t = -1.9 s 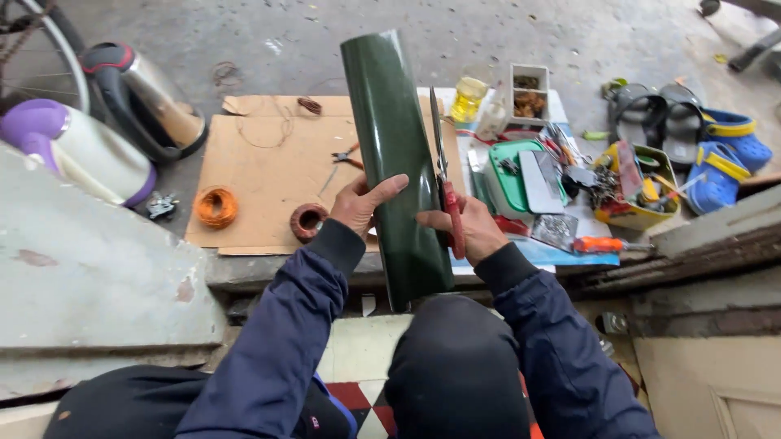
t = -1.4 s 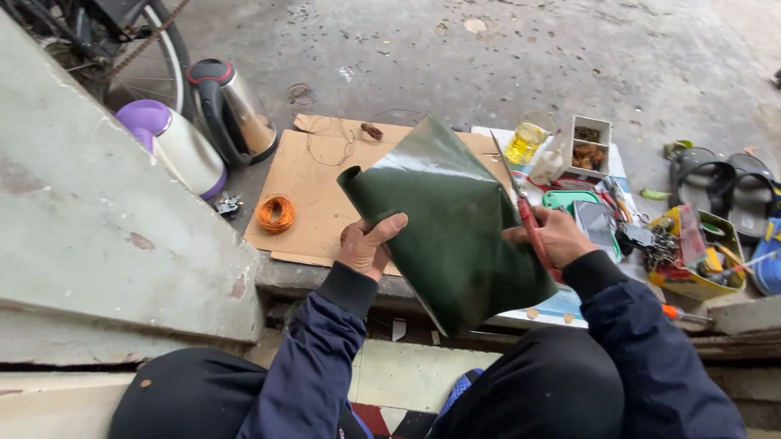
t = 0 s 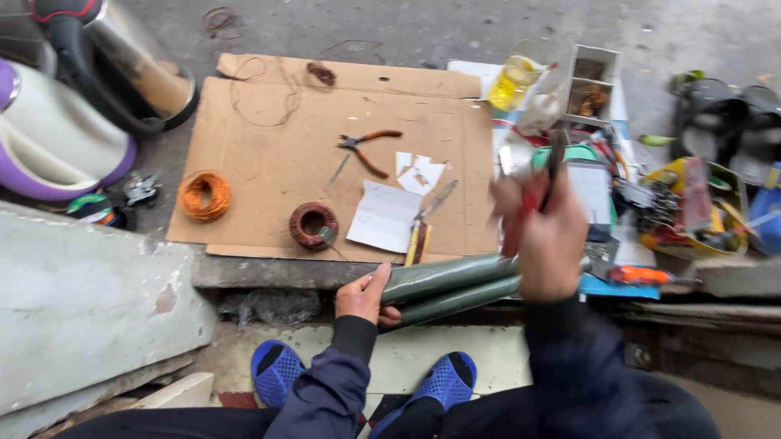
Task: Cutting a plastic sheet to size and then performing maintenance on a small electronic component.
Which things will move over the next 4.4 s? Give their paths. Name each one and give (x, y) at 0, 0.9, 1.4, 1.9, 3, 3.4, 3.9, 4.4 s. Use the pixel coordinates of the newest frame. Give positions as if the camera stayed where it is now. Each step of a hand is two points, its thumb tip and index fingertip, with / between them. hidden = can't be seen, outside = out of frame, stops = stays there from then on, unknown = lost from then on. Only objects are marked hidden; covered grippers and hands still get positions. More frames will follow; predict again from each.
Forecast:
dark green rolled plastic sheet: (454, 288) (495, 302) (498, 319) (497, 314) (488, 308) (491, 278) (477, 240) (479, 240)
red-handled scissors: (537, 195) (509, 335) (533, 347) (536, 343) (536, 327) (544, 305) (451, 363) (407, 370)
left hand: (389, 268)/(386, 275) (400, 322)/(400, 343) (406, 331)/(405, 356) (410, 326)/(405, 314) (415, 322)/(409, 336) (409, 292)/(401, 274) (379, 260)/(386, 249) (382, 269)/(385, 267)
right hand: (496, 173)/(523, 193) (457, 325)/(477, 319) (477, 337)/(496, 314) (489, 327)/(500, 313) (471, 320)/(501, 307) (483, 283)/(507, 280) (430, 385)/(442, 389) (398, 380)/(395, 398)

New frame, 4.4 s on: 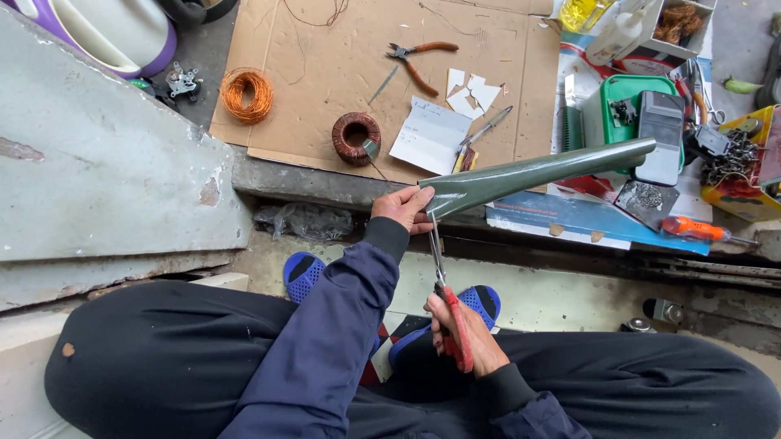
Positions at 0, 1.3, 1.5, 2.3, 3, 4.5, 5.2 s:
dark green rolled plastic sheet: (535, 173) (534, 176) (534, 176) (539, 182) (542, 190) (542, 200) (527, 208)
red-handled scissors: (443, 289) (452, 274) (452, 274) (453, 277) (458, 279) (463, 277) (457, 285)
left hand: (428, 192)/(430, 192) (428, 197)/(426, 191) (427, 197)/(425, 192) (434, 214)/(427, 194) (438, 230)/(429, 195) (449, 258)/(438, 203) (436, 220)/(436, 204)
right hand: (435, 294)/(427, 313) (444, 284)/(436, 303) (440, 284)/(438, 303) (438, 287)/(447, 317) (442, 290)/(454, 321) (451, 285)/(446, 311) (449, 291)/(444, 318)

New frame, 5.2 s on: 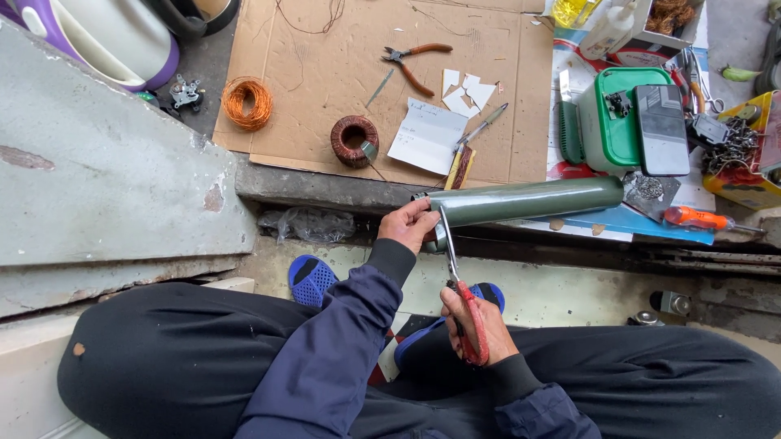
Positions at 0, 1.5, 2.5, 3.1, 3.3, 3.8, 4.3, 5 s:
narrow curled green plastic strip: (437, 239) (446, 252) (441, 254) (447, 257) (447, 257) (440, 249) (441, 257) (447, 263)
left hand: (434, 218)/(434, 203) (444, 248)/(434, 211) (438, 232)/(428, 206) (447, 250)/(438, 210) (448, 252)/(440, 211) (434, 218)/(432, 207) (436, 235)/(429, 209) (445, 252)/(436, 209)

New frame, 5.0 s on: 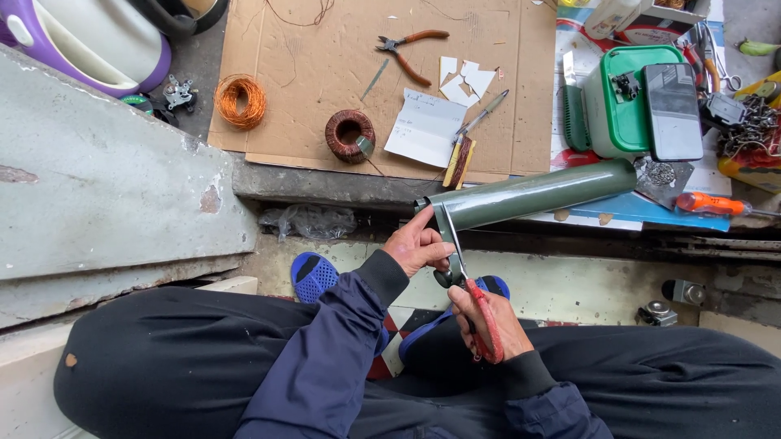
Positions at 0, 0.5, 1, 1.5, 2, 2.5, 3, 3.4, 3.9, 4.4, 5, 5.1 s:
narrow curled green plastic strip: (450, 260) (438, 241) (444, 247) (449, 250) (450, 253) (444, 247) (448, 249) (450, 251) (453, 252) (443, 241) (453, 244) (453, 245)
left hand: (448, 248)/(439, 204) (434, 214)/(433, 196) (439, 230)/(437, 199) (444, 240)/(438, 198) (449, 250)/(440, 200) (442, 224)/(444, 199) (442, 236)/(437, 197) (446, 241)/(440, 198) (447, 239)/(451, 202) (441, 222)/(444, 199) (449, 239)/(445, 198) (448, 240)/(447, 199)

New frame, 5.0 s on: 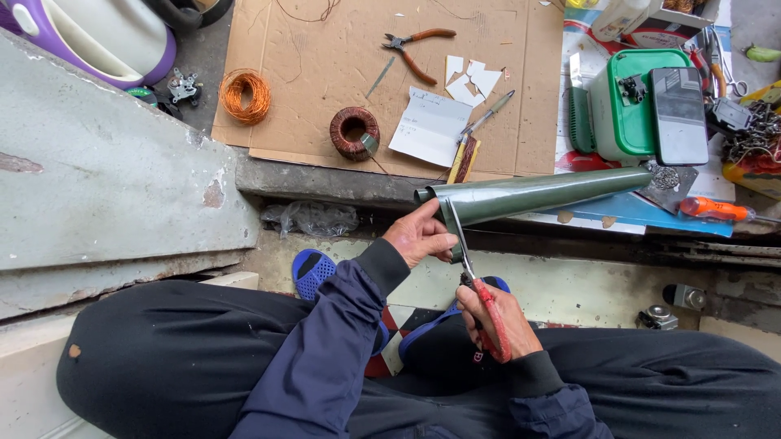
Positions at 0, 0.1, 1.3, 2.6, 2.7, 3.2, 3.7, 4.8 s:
narrow curled green plastic strip: (454, 246) (454, 247) (440, 238) (457, 247) (458, 248) (447, 232) (445, 229) (467, 235)
left hand: (450, 241)/(447, 200) (450, 242)/(449, 201) (435, 211)/(433, 185) (452, 243)/(441, 197) (453, 243)/(443, 197) (432, 196)/(435, 195) (433, 197)/(431, 187) (455, 220)/(452, 188)

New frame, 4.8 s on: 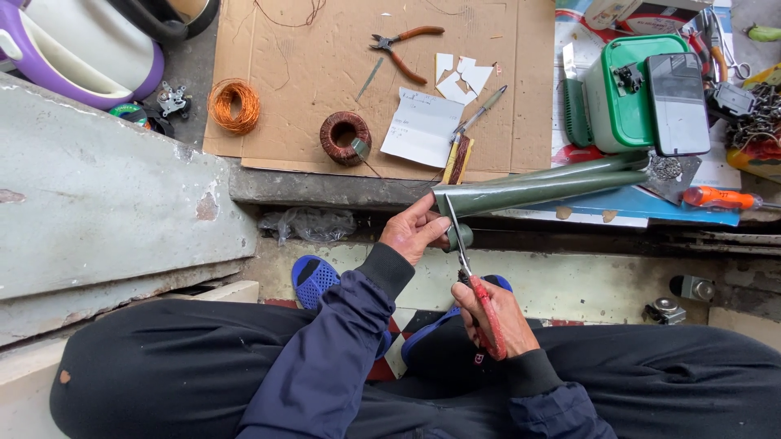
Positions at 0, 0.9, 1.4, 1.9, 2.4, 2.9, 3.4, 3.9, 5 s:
dark green rolled plastic sheet: (541, 187) (544, 184) (550, 186) (546, 201) (546, 201) (549, 214) (625, 369) hidden hidden
red-handled scissors: (469, 276) (471, 277) (475, 272) (506, 312) (528, 341) hidden hidden hidden hidden
narrow curled green plastic strip: (458, 238) (463, 241) (466, 246) (454, 217) (365, 223) (396, 221) (442, 238) (401, 249) (465, 316)
left hand: (445, 224)/(442, 191) (450, 234)/(448, 186) (458, 244)/(456, 191) (428, 221)/(412, 162) (351, 192)/(325, 147) (391, 214)/(375, 173) (429, 239)/(419, 198) (404, 272)/(393, 253) (410, 349)/(412, 304)

